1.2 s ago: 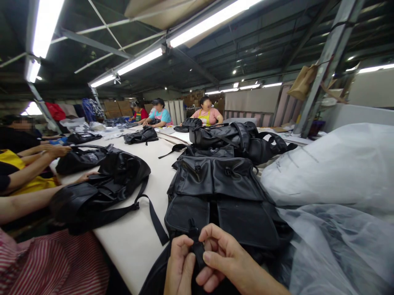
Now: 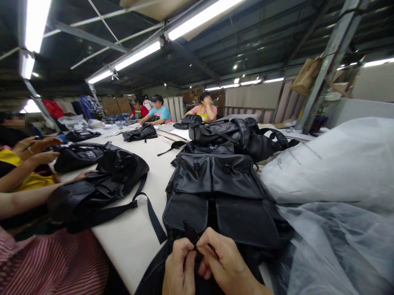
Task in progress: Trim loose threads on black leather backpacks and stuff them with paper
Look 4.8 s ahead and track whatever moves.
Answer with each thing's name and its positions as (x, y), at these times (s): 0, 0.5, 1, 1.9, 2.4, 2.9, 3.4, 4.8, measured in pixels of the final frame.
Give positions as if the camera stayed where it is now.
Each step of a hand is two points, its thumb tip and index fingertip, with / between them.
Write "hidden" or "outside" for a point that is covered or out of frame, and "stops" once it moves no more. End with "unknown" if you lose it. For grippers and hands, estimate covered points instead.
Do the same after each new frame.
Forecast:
black plastic buckle: (191, 234) (189, 233) (190, 233) (190, 232) (191, 231) (203, 235) (205, 236) hidden
left hand: (188, 252)/(193, 251) (187, 253)/(189, 247) (195, 264)/(190, 249) (189, 257)/(188, 248) (190, 255)/(194, 250) (198, 262)/(208, 260) (199, 269)/(204, 258) (250, 257)/(243, 238)
right hand: (197, 241)/(201, 258) (199, 252)/(197, 243) (200, 257)/(198, 244) (196, 252)/(193, 254) (200, 250)/(201, 257) (211, 247)/(210, 257) (214, 252)/(211, 254) (246, 189)/(239, 188)

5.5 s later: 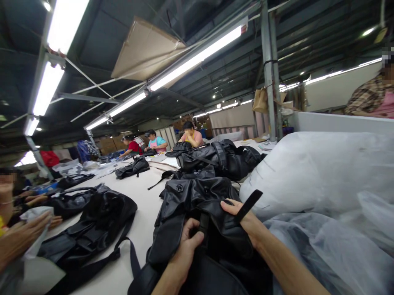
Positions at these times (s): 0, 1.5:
black leather backpack: (200, 229) (196, 240)
left hand: (204, 233)/(202, 233) (198, 247)/(197, 244)

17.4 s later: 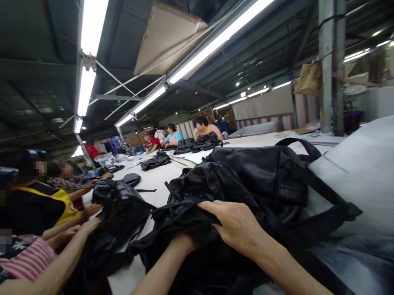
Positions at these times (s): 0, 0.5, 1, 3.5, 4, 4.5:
black leather backpack: (197, 221) (201, 249) (200, 264) hidden hidden hidden
right hand: (216, 224)/(198, 212) outside outside unknown

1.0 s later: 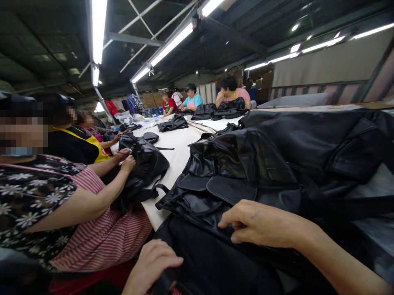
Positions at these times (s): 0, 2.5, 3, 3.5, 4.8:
black leather backpack: (225, 205) hidden hidden hidden (206, 186)
black plastic buckle: hidden hidden hidden outside (236, 186)

